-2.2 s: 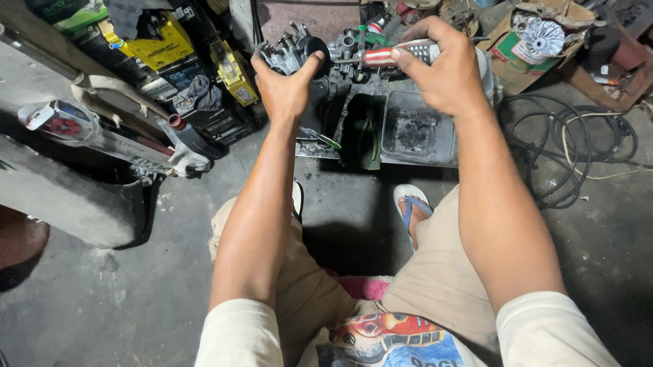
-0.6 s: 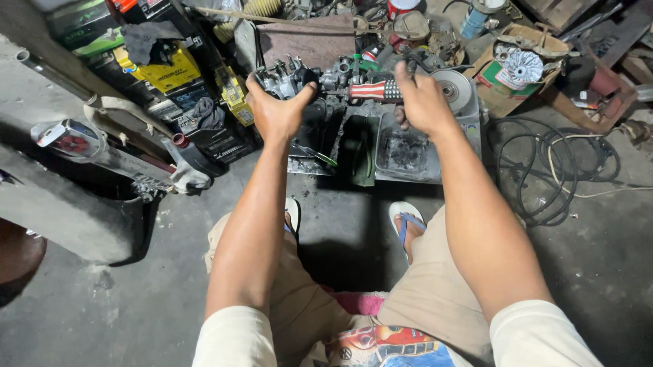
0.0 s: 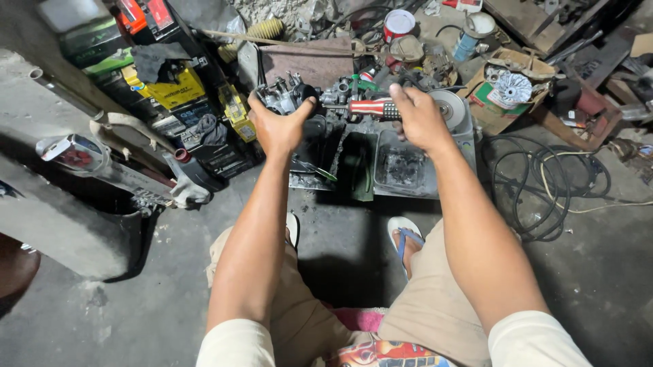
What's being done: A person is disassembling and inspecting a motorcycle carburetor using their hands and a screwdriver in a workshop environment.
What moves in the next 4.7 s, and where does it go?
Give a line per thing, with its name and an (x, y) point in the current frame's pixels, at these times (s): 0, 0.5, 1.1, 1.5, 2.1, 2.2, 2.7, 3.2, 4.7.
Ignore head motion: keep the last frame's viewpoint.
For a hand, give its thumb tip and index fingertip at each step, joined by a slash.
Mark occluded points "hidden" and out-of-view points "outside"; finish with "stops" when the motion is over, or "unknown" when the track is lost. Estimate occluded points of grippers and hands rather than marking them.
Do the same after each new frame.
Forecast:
screwdriver with stars-and-stripes handle: (367, 107) (366, 104) (366, 106) (364, 105) (375, 102) (379, 101) (368, 90) stops
left hand: (313, 100)/(255, 89) (311, 99)/(254, 88) (313, 99)/(253, 84) (313, 100)/(252, 82) (314, 100)/(267, 90) (318, 99)/(270, 90) (316, 100)/(266, 89) (319, 102)/(267, 90) (323, 109)/(264, 83)
right hand: (394, 91)/(390, 103) (384, 103)/(390, 96) (391, 92)/(388, 103) (377, 105)/(385, 104) (399, 92)/(395, 97) (403, 89)/(399, 97) (394, 100)/(389, 82) (389, 102)/(385, 86) (396, 77)/(393, 89)

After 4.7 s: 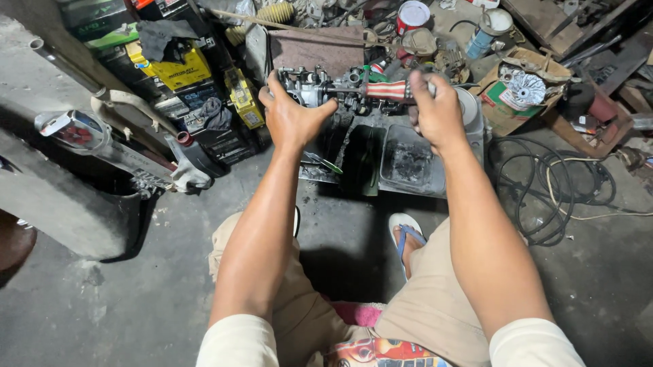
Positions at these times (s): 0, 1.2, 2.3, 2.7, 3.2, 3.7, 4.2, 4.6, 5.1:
screwdriver with stars-and-stripes handle: (384, 91) (384, 92) (379, 94) (381, 98) (380, 91) (379, 102) (379, 100) (377, 95) (375, 106)
right hand: (415, 74)/(410, 85) (416, 94)/(411, 79) (406, 82)/(401, 92) (419, 76)/(401, 110) (403, 93)/(407, 84) (405, 88)/(398, 112) (418, 77)/(405, 119) (408, 94)/(403, 84) (397, 98)/(394, 116)

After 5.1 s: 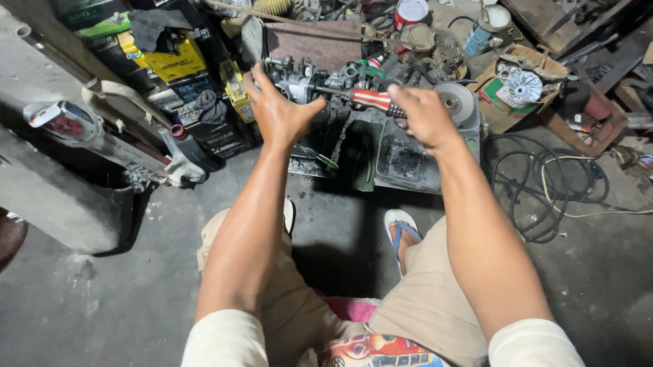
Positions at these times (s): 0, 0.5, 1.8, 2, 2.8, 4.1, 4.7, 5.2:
silver carburetor with black cap: (296, 81) (296, 81) (295, 79) (295, 78) (300, 81) (293, 83) (308, 91) (313, 103)
screwdriver with stars-and-stripes handle: (371, 99) (371, 97) (370, 101) (372, 106) (370, 109) (350, 164) (343, 141) (343, 141)
left hand: (320, 98)/(259, 64) (321, 99)/(261, 63) (319, 97)/(257, 60) (319, 102)/(257, 57) (326, 103)/(268, 58) (261, 58)/(304, 69) (300, 81)/(283, 91) (333, 142)/(285, 93)
right hand: (394, 91)/(390, 109) (405, 80)/(396, 108) (384, 94)/(386, 107) (390, 95)/(390, 117) (377, 109)/(386, 116) (349, 156)/(359, 154) (315, 121)/(324, 59) (322, 114)/(330, 80)

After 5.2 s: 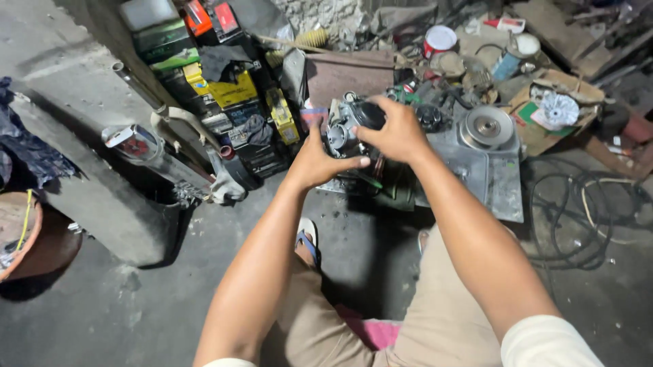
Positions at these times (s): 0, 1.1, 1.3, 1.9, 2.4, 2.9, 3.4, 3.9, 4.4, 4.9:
silver carburetor with black cap: (350, 125) (347, 130) (331, 123) (329, 121) (324, 127) (313, 119) (320, 121) (326, 121) stops
toothbrush with green handle: (364, 178) (364, 178) (364, 178) (374, 145) (382, 117) (362, 117) (366, 108) (374, 104) stops
left hand: (370, 162)/(324, 116) (354, 155)/(330, 126) (344, 140)/(314, 121) (344, 138)/(307, 118) (336, 140)/(302, 131) (326, 121)/(299, 131) (336, 133)/(302, 125) (339, 139)/(300, 115) (338, 141)/(296, 116) (326, 147)/(304, 108)
right hand: (358, 135)/(366, 104) (355, 134)/(355, 107) (361, 125)/(364, 120) (371, 173)/(372, 166) (387, 117)/(393, 131) (381, 128)/(383, 133) (381, 117)/(387, 124) (380, 111)/(390, 116) (379, 115)/(392, 115) (381, 113)/(395, 115)

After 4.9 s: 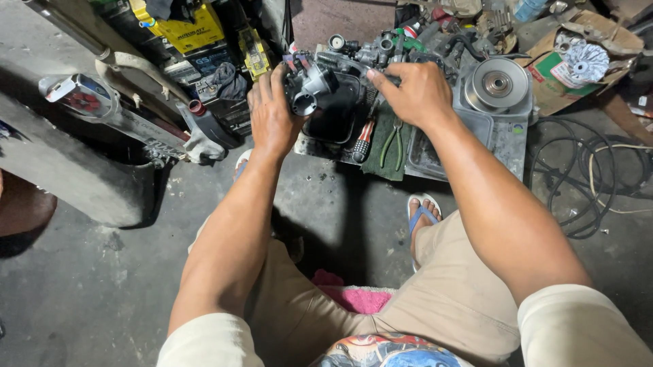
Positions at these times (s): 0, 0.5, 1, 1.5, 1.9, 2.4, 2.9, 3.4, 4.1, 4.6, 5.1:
silver carburetor with black cap: (309, 87) (311, 87) (310, 83) (320, 91) (307, 87) (309, 88) (312, 92) (330, 95) (337, 94) (342, 97) (318, 89)
toothbrush with green handle: (360, 67) (366, 66) (371, 66) (358, 55) (363, 63) (363, 67) (353, 65) (363, 39) (363, 41) (348, 38) (367, 114)
left hand: (310, 113)/(281, 65) (307, 110)/(287, 65) (322, 111)/(280, 66) (306, 93)/(308, 88) (290, 85)/(306, 90) (288, 82)/(309, 91) (287, 80)/(321, 82) (305, 86)/(336, 95) (342, 112)/(316, 70) (359, 128)/(320, 86) (345, 105)/(307, 95)
right hand: (373, 73)/(390, 76) (381, 73)/(395, 82) (383, 71)/(394, 76) (374, 68)/(389, 90) (377, 71)/(389, 73) (377, 74)/(390, 74) (368, 73)/(379, 75) (359, 80)/(368, 71) (354, 77)/(371, 94) (356, 64)/(351, 86) (374, 122)/(380, 121)

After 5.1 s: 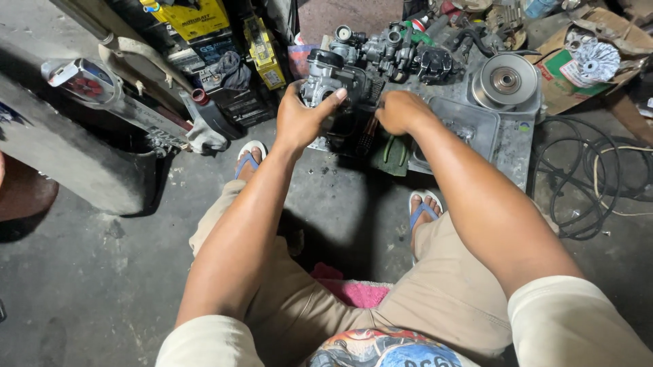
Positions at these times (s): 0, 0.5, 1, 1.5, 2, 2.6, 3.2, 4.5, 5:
silver carburetor with black cap: (324, 80) (311, 79) (320, 74) (322, 72) (315, 73) (313, 75) (325, 80) (313, 70) (312, 72)
toothbrush with green handle: (373, 106) (360, 50) (356, 52) (357, 54) (357, 47) (366, 46) (363, 47) (354, 62) (351, 66)
left hand: (352, 97)/(313, 86) (327, 89)/(305, 90) (329, 85)/(315, 79) (325, 82)/(322, 79) (332, 85)/(300, 73) (302, 71)/(318, 70) (312, 78)/(328, 78) (321, 76)/(321, 76) (335, 87)/(295, 76)
right hand: (380, 114)/(386, 114) (385, 66)/(382, 56) (377, 59)/(388, 52) (377, 58)/(386, 57) (377, 53)/(386, 51) (388, 53)/(390, 54) (391, 50)/(396, 49) (372, 64)/(383, 62) (369, 69)/(385, 64)

